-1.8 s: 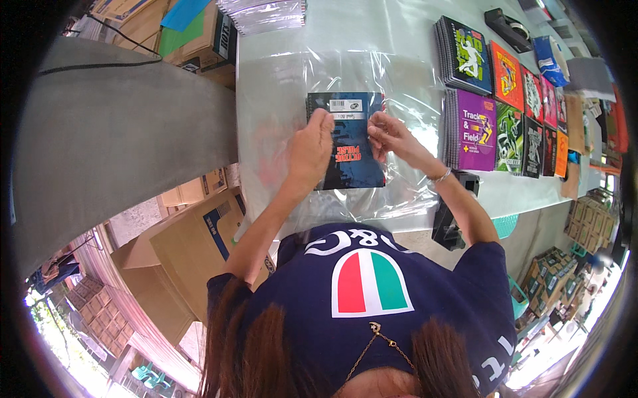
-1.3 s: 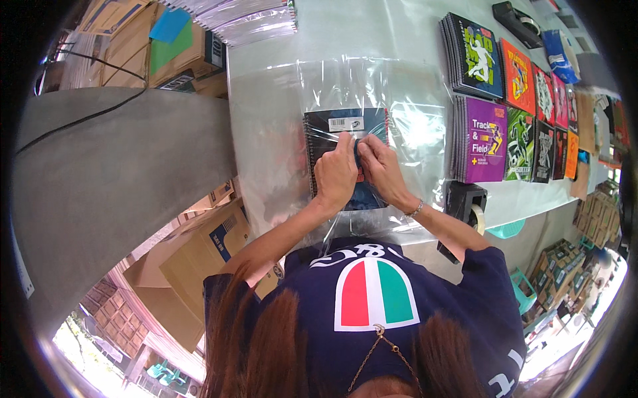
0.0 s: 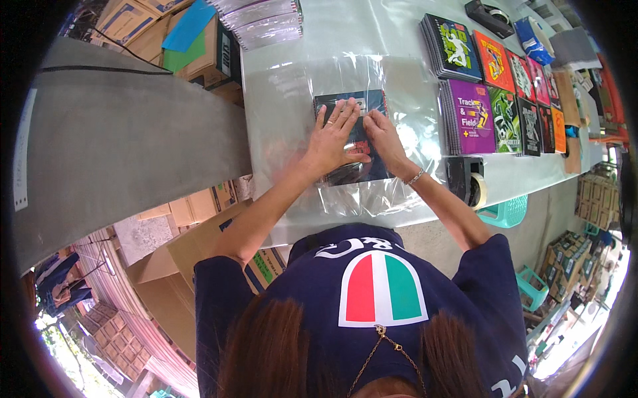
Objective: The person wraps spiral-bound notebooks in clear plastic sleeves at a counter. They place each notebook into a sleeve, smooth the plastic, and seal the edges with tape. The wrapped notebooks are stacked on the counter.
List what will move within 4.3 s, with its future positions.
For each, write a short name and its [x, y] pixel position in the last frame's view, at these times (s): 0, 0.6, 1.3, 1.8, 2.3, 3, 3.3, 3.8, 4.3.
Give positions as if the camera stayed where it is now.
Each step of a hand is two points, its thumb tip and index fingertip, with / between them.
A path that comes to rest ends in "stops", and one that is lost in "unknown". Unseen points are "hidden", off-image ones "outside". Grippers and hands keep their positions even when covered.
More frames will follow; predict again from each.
stack of spiral notebooks: [352, 136] [352, 135] [355, 132] [348, 130] [350, 130] [353, 131] [354, 131] [346, 127] [364, 151]
clear plastic wrapping sheet: [352, 132] [352, 132] [356, 130] [348, 130] [350, 130] [353, 131] [354, 131] [346, 127] [364, 151]
right hand: [366, 119]/[365, 124] [368, 128]/[361, 124] [363, 146]/[373, 110] [471, 218]/[470, 215] [470, 235]/[467, 237] [347, 125]/[353, 118] [339, 126]/[350, 116] [366, 103]/[374, 99] [398, 166]/[409, 115]

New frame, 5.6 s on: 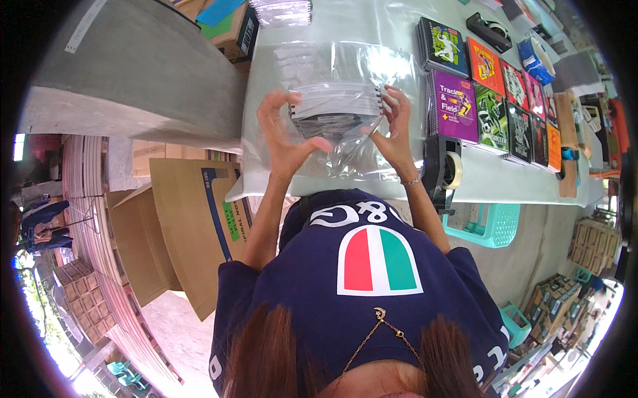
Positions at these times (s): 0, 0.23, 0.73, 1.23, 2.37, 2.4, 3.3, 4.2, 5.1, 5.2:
left hand: [337, 151]/[297, 100] [341, 124]/[316, 82] [325, 157]/[282, 99] [323, 115]/[323, 105] [317, 95]/[332, 84] [316, 94]/[332, 84] [327, 110]/[350, 87] [324, 107]/[358, 103] [333, 115]/[361, 104] [333, 115]/[362, 103]
right hand: [359, 130]/[391, 90] [364, 127]/[397, 89] [363, 123]/[385, 91] [359, 118]/[358, 100] [358, 97]/[344, 86] [358, 97]/[345, 86] [361, 118]/[348, 101] [450, 202]/[449, 202] [350, 138]/[349, 146] [341, 131]/[342, 139]

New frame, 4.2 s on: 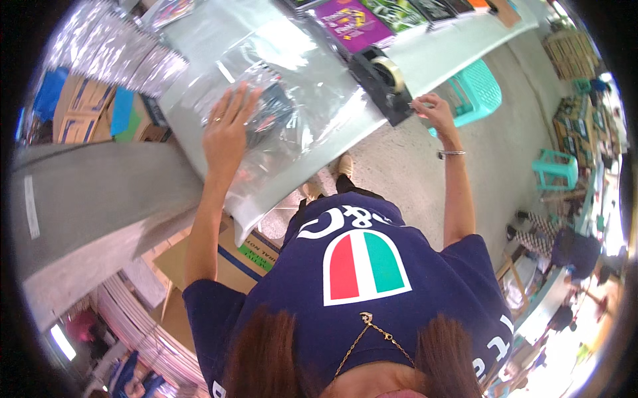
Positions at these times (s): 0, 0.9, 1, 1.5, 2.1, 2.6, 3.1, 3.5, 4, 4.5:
stack of spiral notebooks: [255, 104] [255, 108] [253, 109] [253, 105] [253, 109] [253, 109] [249, 111] [229, 102] [242, 122] [237, 125]
clear plastic wrapping sheet: [255, 101] [255, 106] [253, 107] [253, 105] [253, 107] [252, 107] [249, 111] [229, 102] [240, 118] [226, 111]
left hand: [239, 115]/[259, 90] [251, 114]/[261, 88] [251, 115]/[261, 87] [263, 122]/[259, 86] [260, 108]/[249, 80] [238, 109]/[211, 87] [285, 97]/[257, 45] [210, 142]/[166, 121] [233, 149]/[188, 131] [214, 154]/[199, 138]
right hand: [413, 101]/[414, 102] [272, 120]/[279, 126] [263, 121]/[271, 126] [265, 116]/[273, 120] [273, 114]/[310, 74] [265, 75]/[267, 40] [316, 90]/[305, 93] [267, 111]/[255, 96] [273, 110]/[255, 67] [259, 87]/[252, 81]

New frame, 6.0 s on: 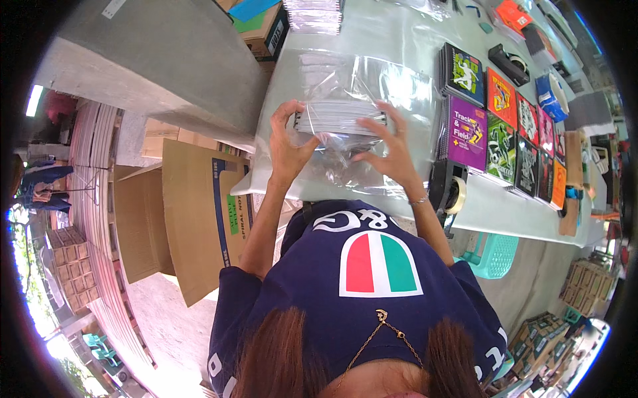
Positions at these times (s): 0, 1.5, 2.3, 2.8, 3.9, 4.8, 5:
stack of spiral notebooks: [341, 123] [343, 127] [341, 120] [342, 120] [343, 133] [347, 133] [351, 131]
clear plastic wrapping sheet: [341, 117] [343, 124] [341, 111] [343, 109] [345, 130] [347, 133] [351, 131]
left hand: [324, 135]/[297, 106] [323, 130]/[333, 118] [328, 100]/[328, 93] [329, 103]/[337, 95] [335, 130]/[356, 112] [332, 127]/[354, 115] [338, 127]/[359, 116]
right hand: [357, 156]/[366, 120] [351, 138]/[358, 123] [354, 106]/[349, 102] [359, 99]/[351, 95] [365, 141]/[358, 126] [451, 247]/[444, 249] [448, 253]/[446, 258]

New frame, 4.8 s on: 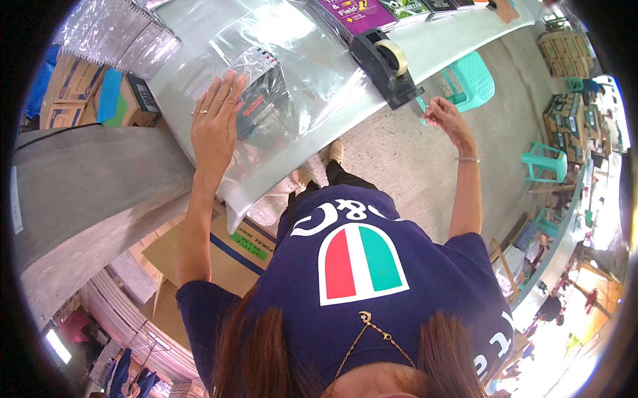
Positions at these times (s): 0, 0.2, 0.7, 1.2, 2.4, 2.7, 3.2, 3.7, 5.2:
stack of spiral notebooks: [253, 95] [256, 90] [250, 93] [248, 93] [254, 88] [248, 92] [279, 129] hidden hidden
clear plastic wrapping sheet: [253, 95] [256, 90] [250, 93] [248, 93] [254, 88] [248, 92] [279, 129] hidden hidden
purple track and field notebook: [356, 10] [356, 10] [356, 10] [356, 10] [356, 10] [356, 10] [356, 10] [356, 10] [334, 12]
left hand: [238, 103]/[244, 77] [243, 99]/[248, 73] [244, 100]/[248, 75] [243, 103]/[254, 75] [249, 99]/[251, 72] [189, 116]/[202, 97] [264, 160]/[263, 153] unknown
right hand: [431, 101]/[428, 107] [434, 109]/[437, 114] [266, 92]/[273, 101] [255, 97]/[267, 106] [264, 100]/[304, 50] [296, 53]/[291, 54] [320, 114]/[316, 108] [170, 13]/outside [507, 117]/[509, 107]

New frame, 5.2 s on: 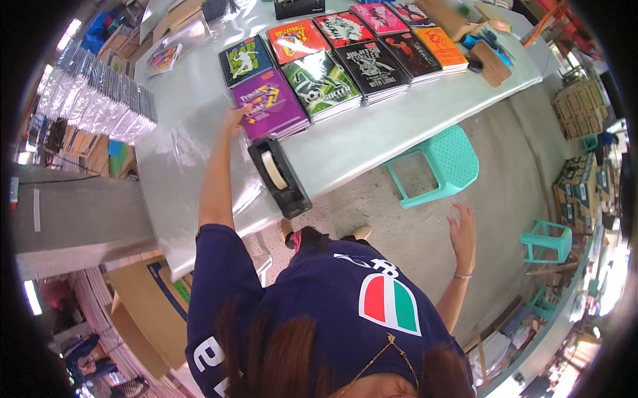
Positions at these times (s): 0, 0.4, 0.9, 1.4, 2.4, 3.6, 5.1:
purple track and field notebook: [267, 103] [293, 57] [365, 145] [365, 145] [365, 145] hidden hidden
green soccer notebook: [320, 83] [320, 83] [320, 83] [312, 90] [332, 133] stops
black basketball notebook: [412, 55] [412, 55] [412, 55] [412, 55] [404, 54] [372, 133] hidden
orange gymnastics notebook: [442, 47] [442, 47] [442, 47] [442, 47] [431, 55] [392, 129] hidden
pink tennis notebook: [380, 18] [380, 18] [380, 18] [380, 18] [380, 18] [375, 18] [358, 147]
navy and white sports notebook: [412, 13] [412, 13] [412, 13] [412, 13] [412, 13] [404, 15] [391, 141]
left hand: [253, 104]/[247, 109] [269, 91]/[262, 81] [314, 93]/[299, 80] [294, 72]/[268, 66] [404, 64]/[382, 61] [383, 34]/[365, 23] [272, 52]/[258, 55]
right hand: [451, 218]/[455, 204] [453, 182]/[453, 172] [373, 79]/[350, 70] [355, 66]/[336, 61] [446, 64]/[452, 59] [412, 25]/[422, 20] [361, 17]/[366, 7]

